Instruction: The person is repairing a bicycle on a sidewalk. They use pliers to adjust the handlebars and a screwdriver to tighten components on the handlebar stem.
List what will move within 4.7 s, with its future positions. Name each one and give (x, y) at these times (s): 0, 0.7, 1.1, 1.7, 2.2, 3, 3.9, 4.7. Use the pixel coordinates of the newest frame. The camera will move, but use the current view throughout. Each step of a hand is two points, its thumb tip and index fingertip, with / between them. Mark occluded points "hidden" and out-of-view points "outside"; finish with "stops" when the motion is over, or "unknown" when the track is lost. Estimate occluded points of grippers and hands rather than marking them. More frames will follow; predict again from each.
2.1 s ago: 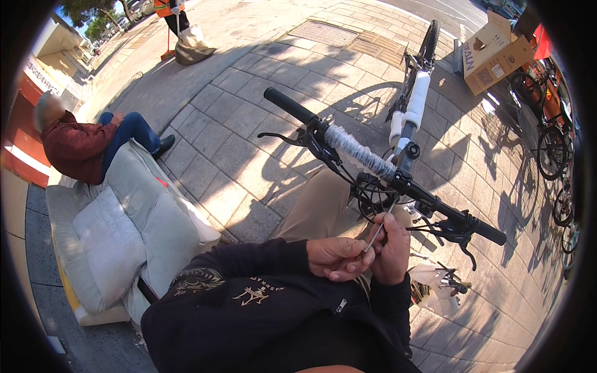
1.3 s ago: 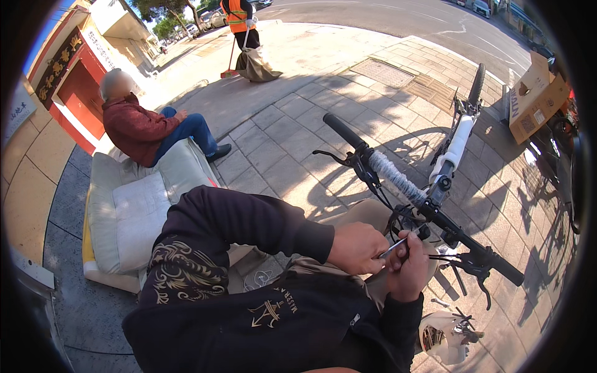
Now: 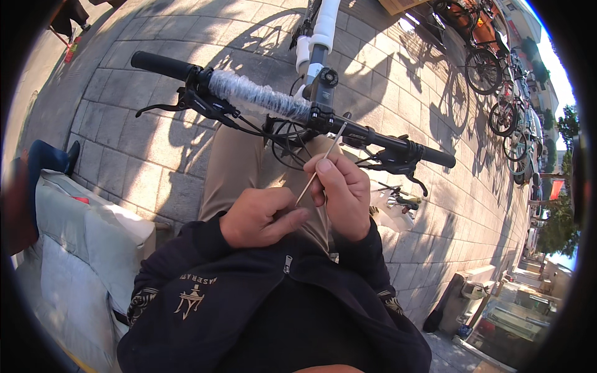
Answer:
silver L-shaped hex key: (323, 161) (360, 140) (355, 120) (277, 53) (290, 86) (306, 129) (329, 131) (322, 129)
left hand: (304, 218)/(290, 214) (304, 133)/(320, 149) (305, 129)/(321, 146) (280, 123)/(295, 126) (279, 113)/(291, 120) (278, 110)/(286, 123) (303, 124)/(313, 135) (309, 121)/(310, 130)
right hand: (324, 162)/(308, 169) (350, 143)/(339, 133) (342, 124)/(332, 118) (297, 74)/(317, 50) (323, 111)/(327, 84) (324, 152)/(337, 134) (353, 143)/(348, 124) (335, 149)/(337, 123)

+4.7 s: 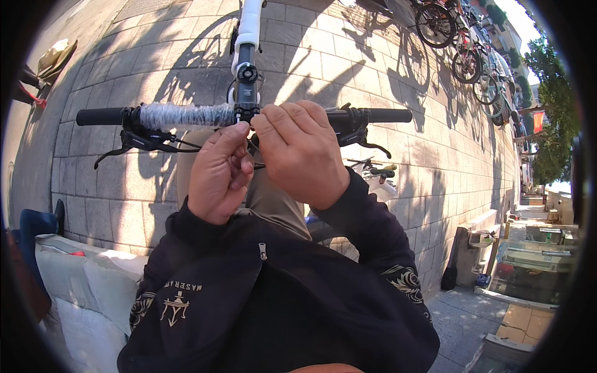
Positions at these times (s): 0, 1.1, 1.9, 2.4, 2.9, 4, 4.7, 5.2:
silver L-shaped hex key: (252, 129) (258, 128) (259, 125) (259, 130) (260, 128) (267, 126) (270, 127) (276, 128)
left hand: (238, 126)/(243, 133) (241, 126)/(254, 133) (245, 119)/(251, 129) (248, 125)/(251, 132) (248, 125)/(253, 137) (257, 123)/(269, 133) (264, 125)/(267, 133) (261, 126)/(272, 134)
right hand: (269, 144)/(262, 120) (280, 136)/(263, 118) (276, 131)/(263, 113) (273, 135)/(269, 122) (278, 137)/(270, 123) (289, 130)/(276, 117) (286, 141)/(282, 124) (302, 137)/(285, 122)

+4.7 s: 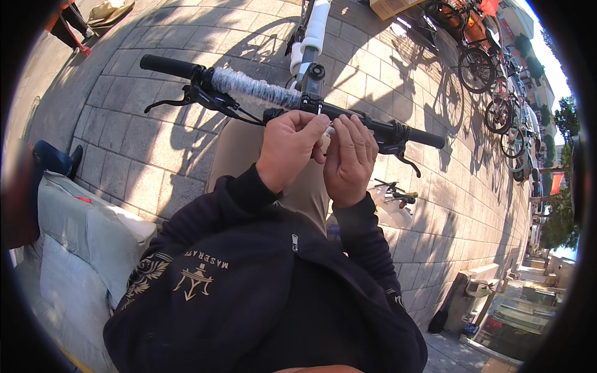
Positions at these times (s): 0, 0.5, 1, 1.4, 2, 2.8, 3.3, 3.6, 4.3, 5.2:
left hand: (326, 118)/(325, 127) (322, 119)/(329, 129) (321, 116)/(327, 128) (327, 122)/(325, 127) (324, 117)/(329, 129) (322, 116)/(330, 128) (314, 123)/(317, 133) (316, 129)/(327, 131) (309, 115)/(314, 123) (312, 113)/(311, 125)
right hand: (338, 139)/(340, 122) (356, 136)/(346, 119) (355, 129)/(347, 113) (339, 139)/(343, 124) (361, 133)/(352, 115) (349, 122)/(345, 112) (329, 133)/(335, 124) (316, 138)/(319, 127) (329, 133)/(335, 126) (342, 145)/(344, 124)

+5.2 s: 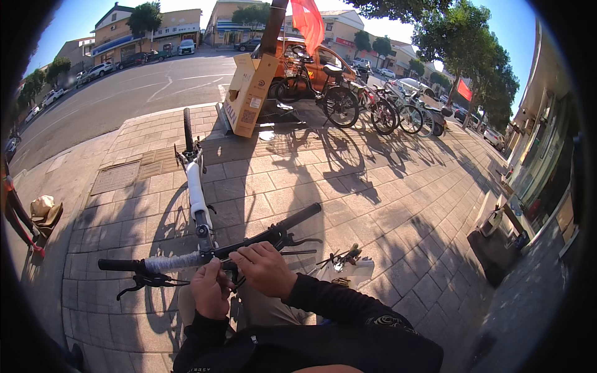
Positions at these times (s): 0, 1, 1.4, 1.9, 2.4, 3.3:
right hand: (244, 267)/(233, 254) (219, 271)/(220, 263) (225, 261)/(224, 254) (230, 253)/(223, 248) (218, 267)/(218, 259) (210, 261)/(212, 253)

